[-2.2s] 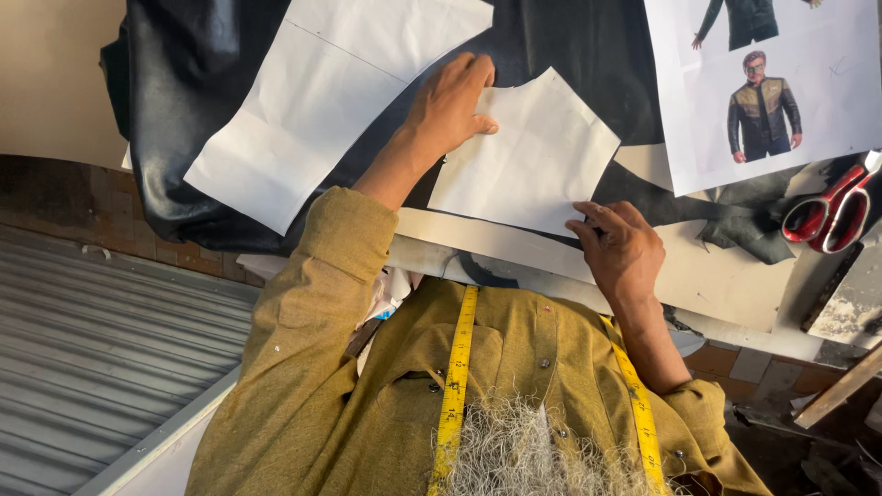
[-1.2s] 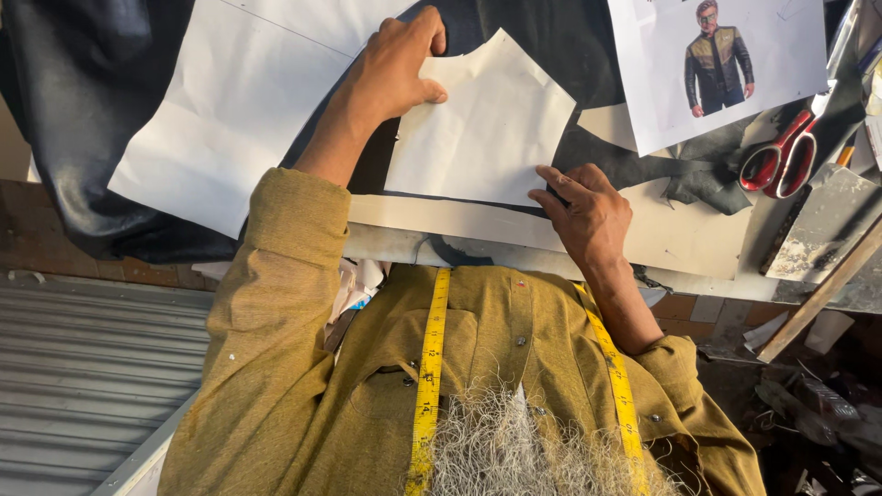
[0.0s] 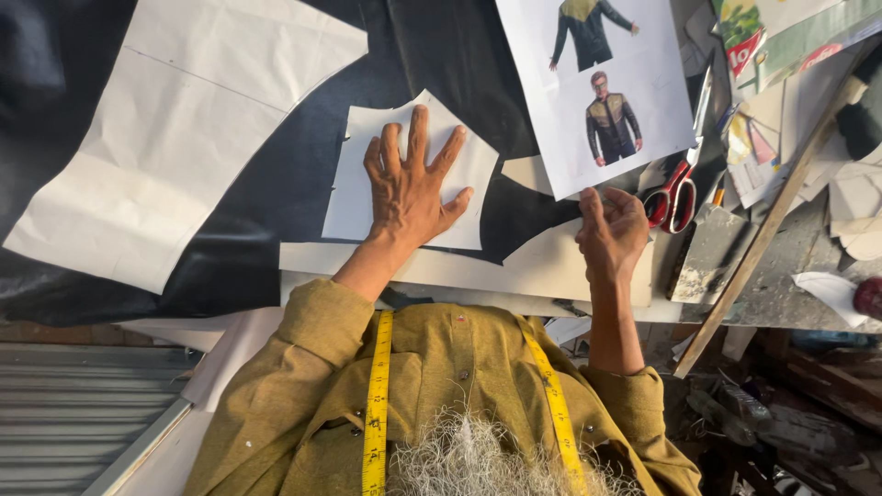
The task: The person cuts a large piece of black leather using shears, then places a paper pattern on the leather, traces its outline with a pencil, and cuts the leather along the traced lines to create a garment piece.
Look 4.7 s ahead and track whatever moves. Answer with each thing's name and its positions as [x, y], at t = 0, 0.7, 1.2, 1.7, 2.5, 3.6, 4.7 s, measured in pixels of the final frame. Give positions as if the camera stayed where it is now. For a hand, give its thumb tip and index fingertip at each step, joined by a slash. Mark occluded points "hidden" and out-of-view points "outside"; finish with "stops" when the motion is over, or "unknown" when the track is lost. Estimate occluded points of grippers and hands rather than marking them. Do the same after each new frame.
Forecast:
printed jacket photo sheet: [595, 76] [589, 41] [589, 45] [553, 58] [546, 60] [534, 57] [534, 57]
left hand: [463, 191]/[459, 128] [434, 187]/[458, 129] [427, 179]/[449, 127] [413, 145]/[429, 114] [415, 152]/[423, 110] [416, 151]/[424, 108] [410, 143]/[422, 110]
right hand: [585, 186]/[600, 189] [618, 128]/[670, 135] [605, 132]/[661, 123] [599, 128]/[603, 133] [594, 127]/[593, 134] [660, 138]/[685, 119] [442, 84]/[443, 65]

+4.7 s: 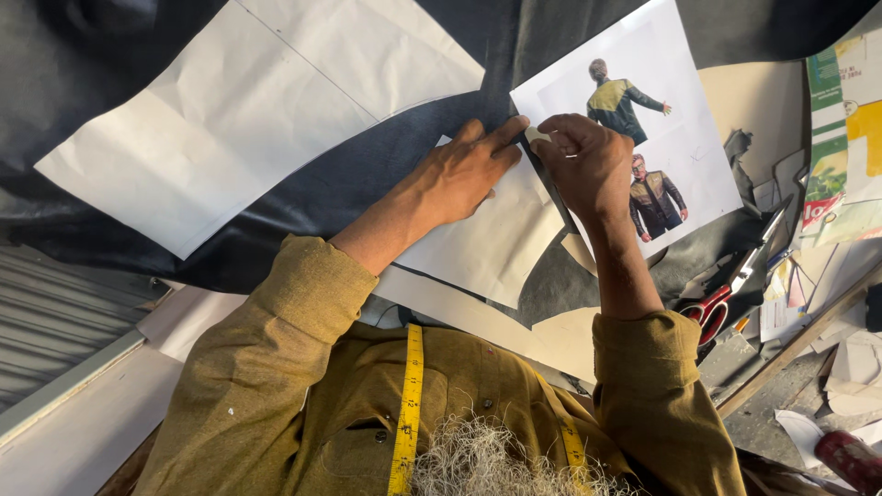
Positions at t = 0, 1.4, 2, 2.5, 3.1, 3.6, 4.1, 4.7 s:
printed jacket photo sheet: [628, 138] [630, 154] [630, 165] stops
pale tailor's chalk: [536, 135] hidden [556, 283] [561, 265] [569, 244] [548, 272] [536, 292] [545, 315]
left hand: [485, 186]/[509, 160] [486, 193]/[512, 156] [498, 296]/[548, 233] [506, 296]/[553, 231] stops
right hand: [540, 145]/[548, 128] [529, 290]/[523, 255] [553, 285]/[558, 263] [566, 268]/[571, 257] [564, 255]/[575, 249] [551, 275]/[561, 267] [536, 295]/[546, 288] [545, 321]/[557, 309]

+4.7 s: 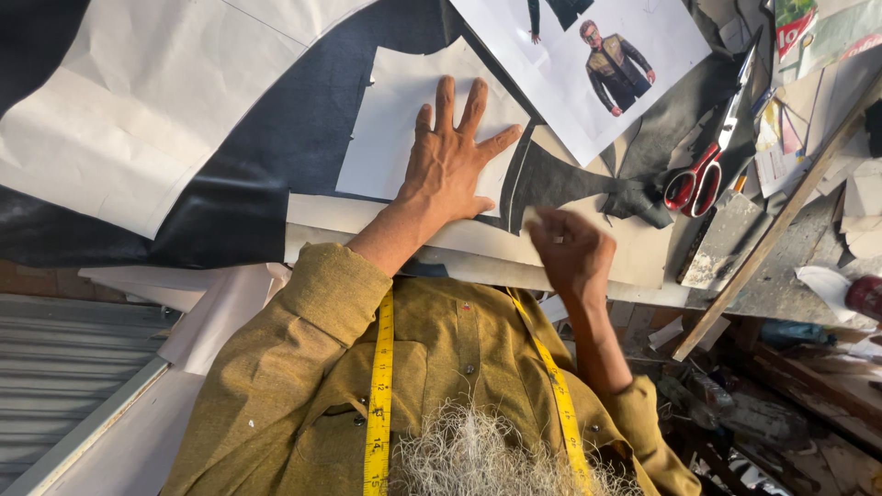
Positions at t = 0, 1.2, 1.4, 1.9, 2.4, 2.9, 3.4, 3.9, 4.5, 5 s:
pale tailor's chalk: [531, 218] [515, 210] [516, 195] [515, 217] [518, 187] [523, 171] [522, 170] [540, 127] [526, 182] [439, 209]
left hand: [489, 208]/[518, 125] [500, 216]/[519, 125] [499, 219]/[520, 126] [499, 216]/[519, 125] [495, 217]/[520, 125] [499, 218]/[520, 126] [498, 218]/[519, 126] [498, 218]/[520, 125] [459, 172]/[496, 116] [412, 147]/[478, 129]
right hand: [531, 223]/[541, 209] [517, 218]/[521, 197] [518, 201]/[524, 182] [517, 225]/[523, 207] [521, 194]/[528, 180] [528, 178]/[534, 164] [524, 176]/[533, 163] [542, 134]/[552, 122] [528, 187]/[530, 175] [449, 216]/[441, 203]

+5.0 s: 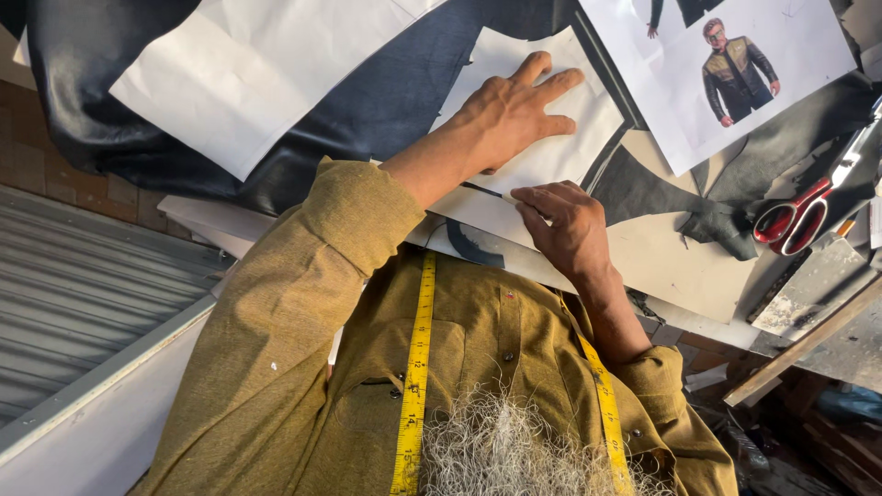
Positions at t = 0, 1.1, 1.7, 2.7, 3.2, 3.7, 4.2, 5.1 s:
pale tailor's chalk: [511, 198] [489, 189] hidden [549, 134] [485, 84] [495, 63] [498, 64] [457, 82]
left hand: [493, 134]/[565, 125] [496, 144]/[570, 125] [529, 104]/[563, 126] [560, 175]/[574, 130] [554, 184]/[569, 122] [551, 190]/[566, 134] [560, 189]/[568, 142] [550, 187]/[560, 143]
right hand: [520, 207]/[515, 193] [498, 198]/[495, 184] [449, 182]/[448, 171] [551, 143]/[561, 127] [491, 88]/[495, 70] [503, 69]/[506, 53] [508, 67]/[515, 49] [450, 80]/[465, 75]

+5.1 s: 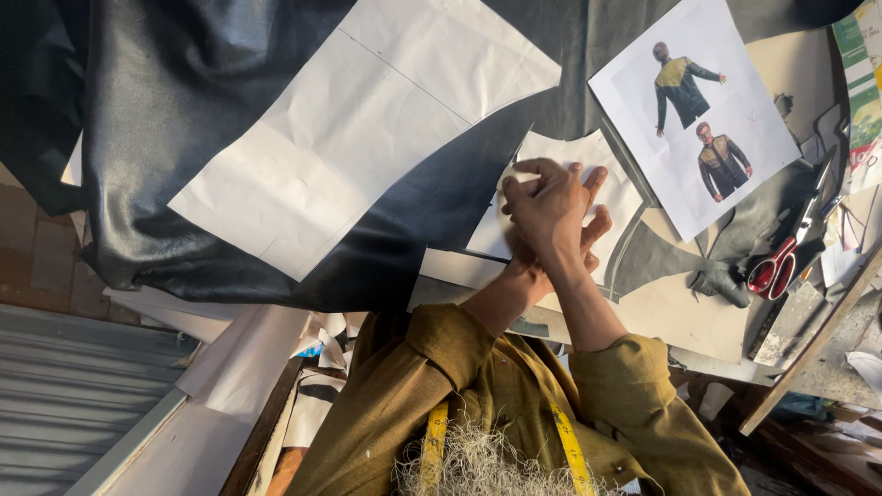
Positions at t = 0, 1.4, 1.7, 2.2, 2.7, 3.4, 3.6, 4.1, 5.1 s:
pale tailor's chalk: [506, 179] [532, 128] [559, 137] [571, 137] [610, 115] [606, 127] [622, 111] [577, 137] [635, 214]
left hand: [581, 261]/[585, 222] [585, 253]/[601, 209] [584, 256]/[596, 217] [583, 252]/[598, 209] [583, 254]/[597, 210] [580, 255]/[599, 212] [581, 254]/[598, 211] [582, 255]/[597, 210] [581, 244]/[609, 203]
right hand: [502, 179]/[509, 172] [546, 139]/[541, 125] [574, 136]/[563, 136] [588, 134]/[578, 137] [627, 112]/[617, 117] [615, 118]/[612, 122] [634, 116]/[632, 115] [598, 139]/[585, 134] [629, 219]/[638, 203]

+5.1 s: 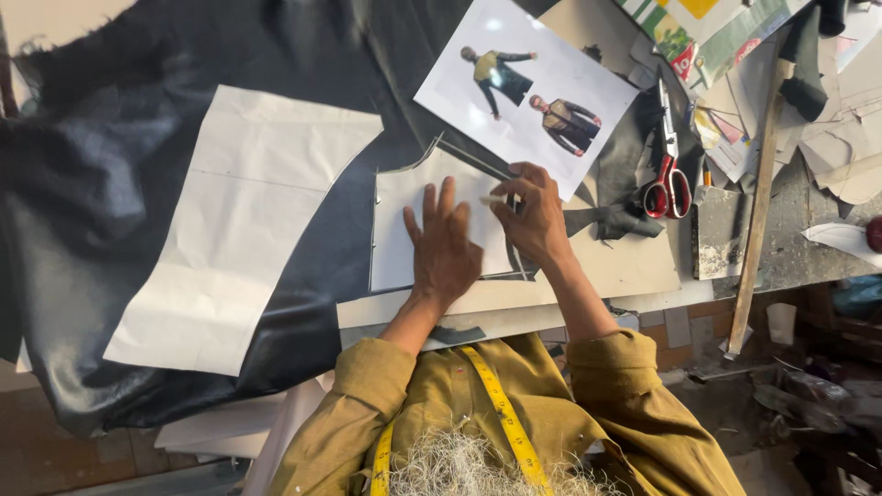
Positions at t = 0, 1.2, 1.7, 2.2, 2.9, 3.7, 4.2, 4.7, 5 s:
pale tailor's chalk: [493, 200] hidden [587, 238] [626, 228] stops
red-handled shears: [668, 161] [668, 161] [668, 161] [663, 162] [569, 353] [550, 332] [540, 323] [518, 308] [511, 307]
left hand: [467, 243]/[465, 202] [477, 234]/[486, 191] [484, 234]/[484, 190] [486, 234]/[488, 188] [491, 235]/[487, 187] [494, 234]/[486, 188] [488, 231]/[485, 188] stops
right hand: [491, 206]/[491, 190] [505, 256]/[519, 254] [572, 225]/[581, 221] [648, 195]/[670, 186] [611, 369]/[595, 407] [550, 358]/[566, 381] [536, 343]/[551, 370] [511, 324]/[517, 356] [498, 321]/[504, 353]

